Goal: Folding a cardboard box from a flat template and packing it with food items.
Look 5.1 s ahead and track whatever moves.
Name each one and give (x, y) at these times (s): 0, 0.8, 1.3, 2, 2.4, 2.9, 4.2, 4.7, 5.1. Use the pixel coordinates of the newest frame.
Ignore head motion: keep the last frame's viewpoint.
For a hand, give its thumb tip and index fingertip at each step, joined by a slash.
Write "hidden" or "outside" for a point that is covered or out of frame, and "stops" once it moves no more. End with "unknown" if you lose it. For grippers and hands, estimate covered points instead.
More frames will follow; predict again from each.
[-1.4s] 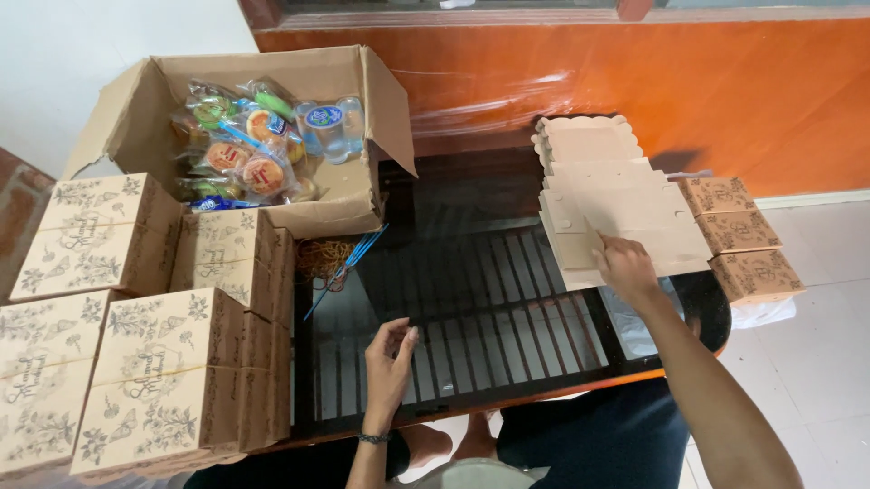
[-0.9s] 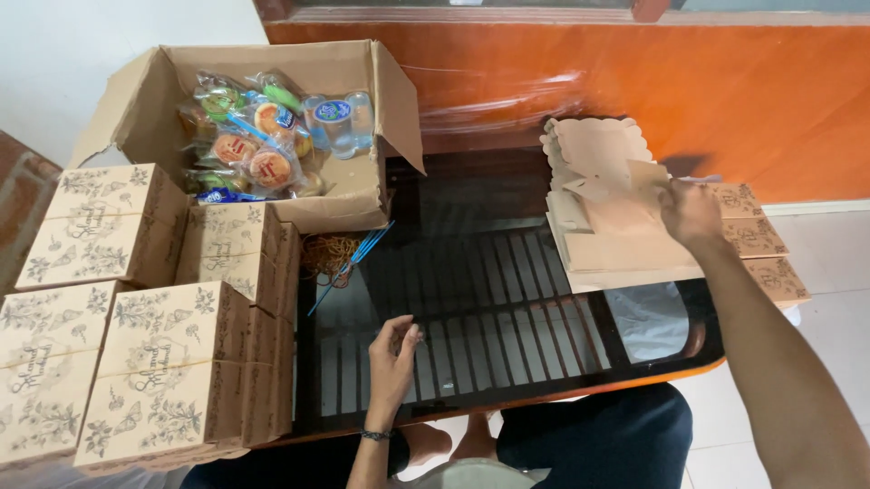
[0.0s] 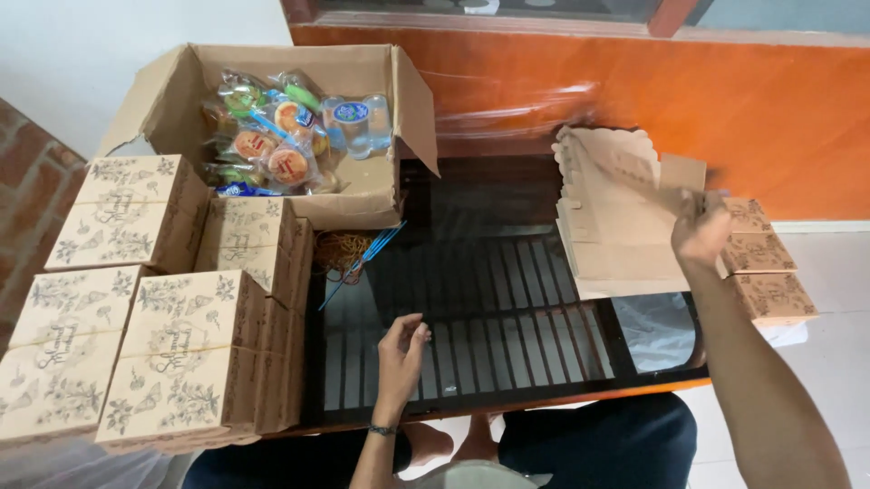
flat brown cardboard box template: (632, 171) (514, 233) (475, 269) (475, 269) (473, 273) stops
left hand: (423, 327)/(426, 319) (417, 327)/(418, 314) (403, 332)/(372, 315) (405, 341)/(410, 344) (409, 350)/(410, 354) (404, 348)/(407, 338) (462, 370)/(442, 332) (440, 366)/(441, 339) (431, 347)/(434, 341)
right hand: (690, 190)/(690, 206) (484, 289)/(477, 284) (419, 353)/(417, 335) (549, 353)/(560, 336) (577, 367)/(590, 353) (570, 353)/(559, 340) (496, 378)/(516, 334) (512, 359)/(510, 345) (510, 341)/(511, 339)

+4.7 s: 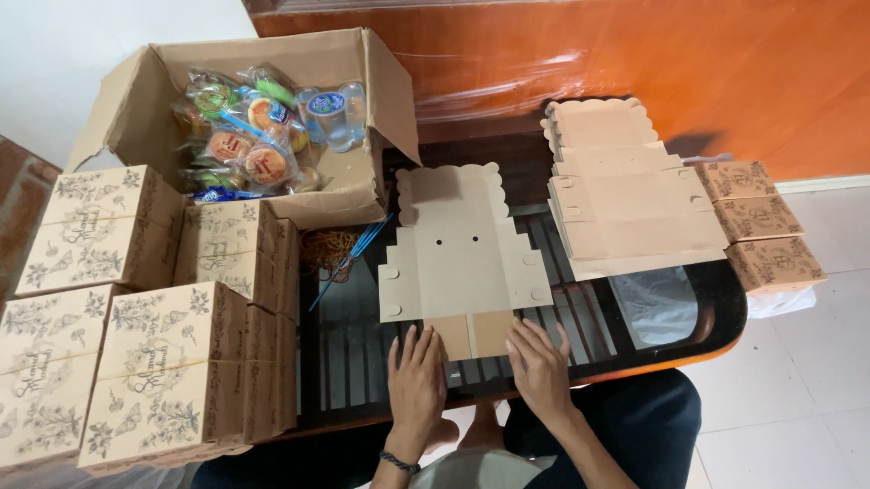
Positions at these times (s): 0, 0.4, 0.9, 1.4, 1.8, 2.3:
flat brown cardboard box template: (459, 264) (462, 264) (463, 274) (458, 284) stops
left hand: (436, 359)/(436, 331) (428, 339)/(430, 333) (435, 361)/(408, 332) (434, 372)/(363, 336) (435, 378)/(359, 336) (442, 381)/(390, 306)
right hand: (509, 347)/(507, 332) (507, 329)/(508, 326) (508, 349)/(568, 301) (507, 357)/(561, 310) (506, 362)/(555, 314) (504, 366)/(538, 296)

